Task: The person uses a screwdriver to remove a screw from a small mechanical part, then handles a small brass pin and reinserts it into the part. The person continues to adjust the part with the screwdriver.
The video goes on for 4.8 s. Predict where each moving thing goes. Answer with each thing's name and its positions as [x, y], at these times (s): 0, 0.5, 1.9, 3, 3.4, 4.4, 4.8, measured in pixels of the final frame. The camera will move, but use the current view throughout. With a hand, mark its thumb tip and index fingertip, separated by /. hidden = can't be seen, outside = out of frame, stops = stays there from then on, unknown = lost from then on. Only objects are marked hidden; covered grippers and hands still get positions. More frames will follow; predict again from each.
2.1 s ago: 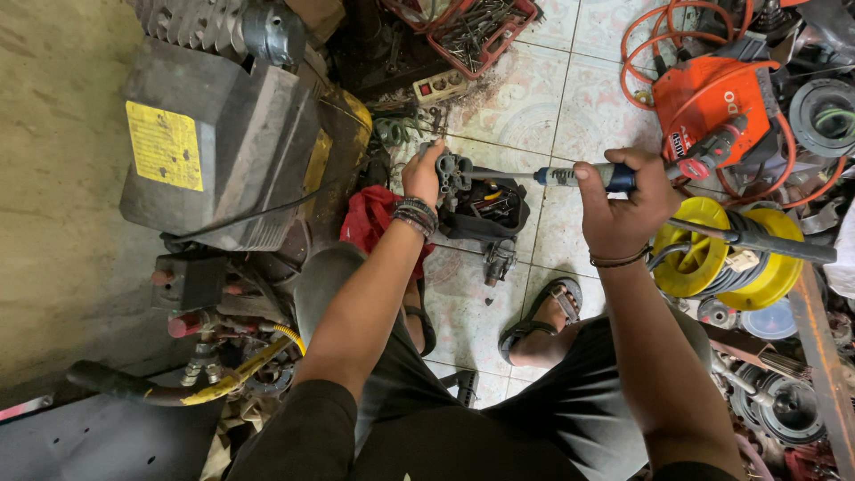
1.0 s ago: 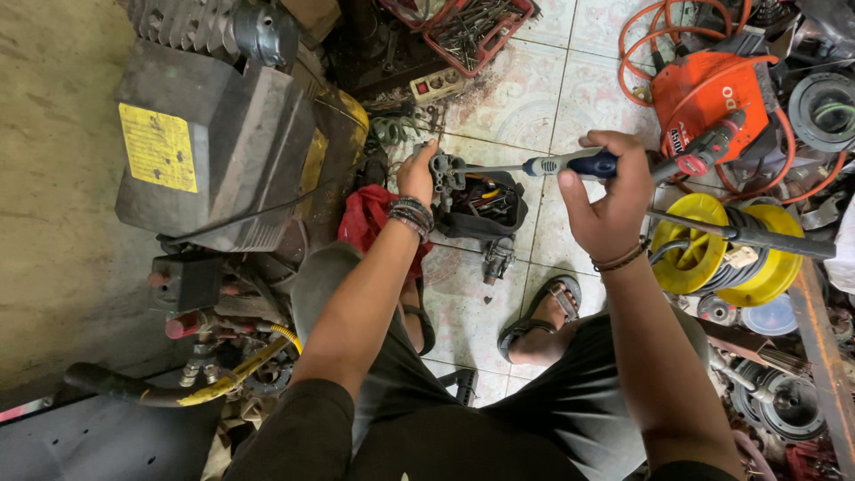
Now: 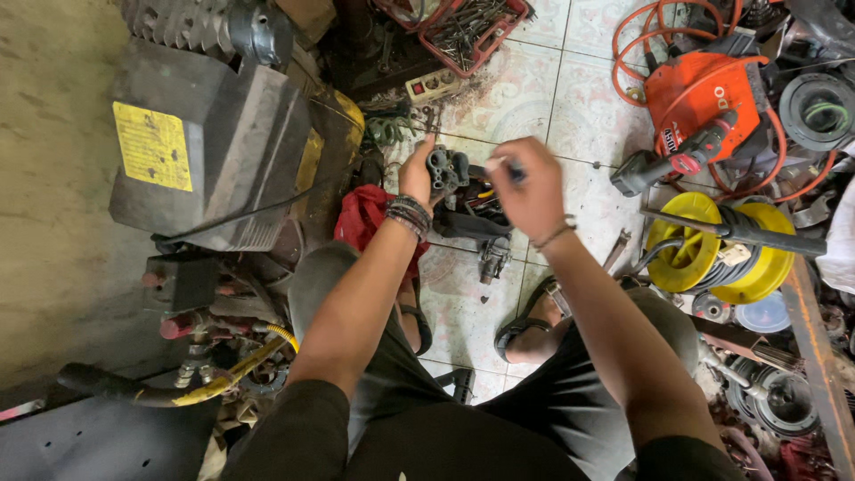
blue and grey screwdriver: [512, 175] [485, 186] [497, 190] [498, 199] stops
grey metal carburetor body: [448, 172] [460, 176] [466, 180] stops
left hand: [431, 133]/[441, 150] [447, 137]/[460, 145] [465, 145]/[470, 151] [463, 144]/[471, 158] [457, 142]/[469, 151] stops
right hand: [490, 157]/[492, 155] [468, 176]/[477, 179] [475, 176]/[481, 173] [476, 184]/[472, 182] [473, 184]/[474, 174] stops

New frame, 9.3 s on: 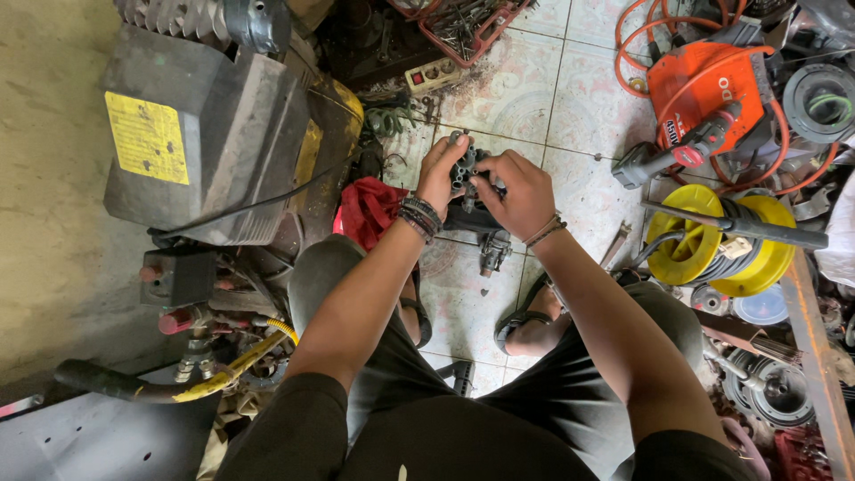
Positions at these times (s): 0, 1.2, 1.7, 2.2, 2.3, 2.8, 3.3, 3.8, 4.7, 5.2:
blue and grey screwdriver: [500, 188] [502, 189] [525, 202] [529, 202] [531, 202] [532, 198] [536, 169] [545, 167] stops
grey metal carburetor body: [466, 171] [467, 172] [470, 166] [475, 167] [477, 168] [482, 179] stops
small brass pin: hidden hidden [505, 152] [525, 147] [525, 148] [517, 148] [501, 159] stops
left hand: [460, 134]/[469, 140] [461, 134]/[467, 145] [453, 131]/[462, 138] [455, 132]/[473, 133] [457, 131]/[474, 133] [479, 137]/[493, 138] [486, 147]/[494, 151] [490, 144]/[500, 143] [491, 152]/[500, 149] [490, 146]/[499, 142]
right hand: [475, 177]/[478, 170] [478, 175]/[477, 169] [523, 147]/[524, 143] [539, 139]/[532, 129] [540, 139]/[533, 131] [526, 151]/[529, 146] [497, 163]/[497, 148] [506, 158]/[510, 146] [508, 153]/[510, 147] [512, 151]/[516, 141]

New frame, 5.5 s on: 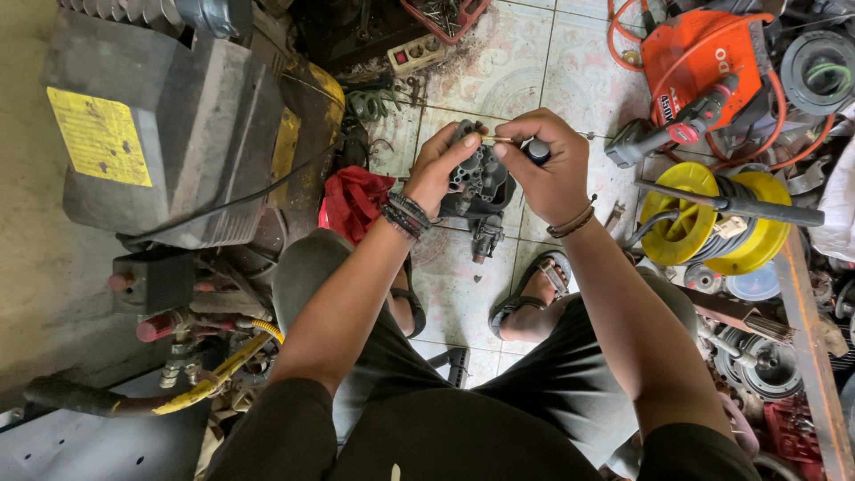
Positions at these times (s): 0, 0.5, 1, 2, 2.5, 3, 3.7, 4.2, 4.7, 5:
blue and grey screwdriver: [536, 152] [535, 150] [530, 162] [526, 179] [528, 179] [533, 172] [535, 165] [532, 167] [531, 178] [533, 184]
grey metal carburetor body: [476, 167] [474, 164] [470, 160] [468, 157] [475, 172] [463, 190] [462, 194] [469, 196] [471, 203] [471, 203]
small brass pin: [494, 139] [497, 136] [490, 130] [497, 127] [503, 121] [511, 113] [513, 111] [509, 110] [505, 115] [509, 120]
left hand: [477, 135]/[489, 130] [474, 133]/[482, 129] [463, 128]/[466, 129] [456, 121]/[456, 126] [472, 150]/[467, 157] [462, 174]/[455, 178] [460, 189]/[447, 186] [457, 197]/[453, 181] [478, 106]/[491, 108] [488, 123]/[494, 114]
right hand: [497, 142]/[501, 130] [501, 140]/[507, 125] [501, 136]/[506, 124] [509, 130]/[513, 122] [515, 122]/[517, 118] [520, 116]/[523, 111] [524, 113]/[525, 110] [519, 112]/[520, 109] [525, 117]/[525, 111] [529, 126]/[527, 119]

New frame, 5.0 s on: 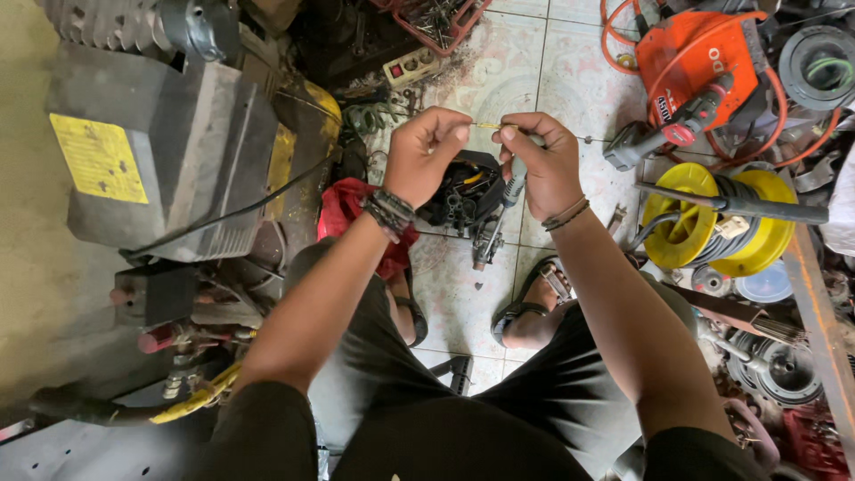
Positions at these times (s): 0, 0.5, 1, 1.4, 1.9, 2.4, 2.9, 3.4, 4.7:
small brass pin: [486, 126] [480, 146] [488, 150] [489, 157] [489, 155] [491, 147] [494, 146] [483, 160] [487, 159]
left hand: [465, 130]/[470, 120] [473, 146]/[481, 139] [475, 150]/[487, 140] [483, 164]/[488, 161] [470, 147]/[474, 165] [457, 139]/[472, 134] [458, 138]/[477, 137] [472, 152]/[485, 156] [475, 153]/[476, 171]
right hand: [505, 131]/[505, 124] [497, 146]/[487, 140] [510, 142]/[496, 159] [500, 145]/[492, 172] [505, 143]/[499, 168] [501, 146]/[494, 153] [510, 136]/[493, 161] [494, 148]/[502, 179] [500, 145]/[493, 183]

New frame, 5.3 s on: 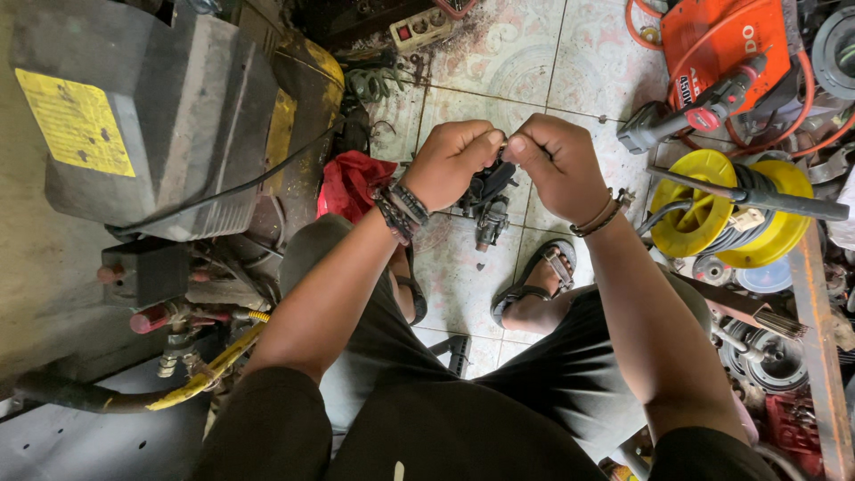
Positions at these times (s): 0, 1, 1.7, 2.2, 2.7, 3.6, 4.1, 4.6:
small brass pin: [505, 143] [510, 141] [512, 135] stops
left hand: [492, 122]/[492, 161] [498, 127]/[501, 151] [495, 122]/[502, 140] [490, 120]/[495, 143] [488, 118]/[489, 139] [489, 116]/[495, 131] [486, 119]/[494, 109] [485, 115]/[495, 129]
right hand: [513, 130]/[510, 159] [524, 124]/[516, 170] [535, 118]/[524, 159] [534, 122]/[523, 160] [537, 119]/[524, 156] [533, 119]/[518, 153] [538, 119]/[524, 142] [534, 124]/[524, 145]

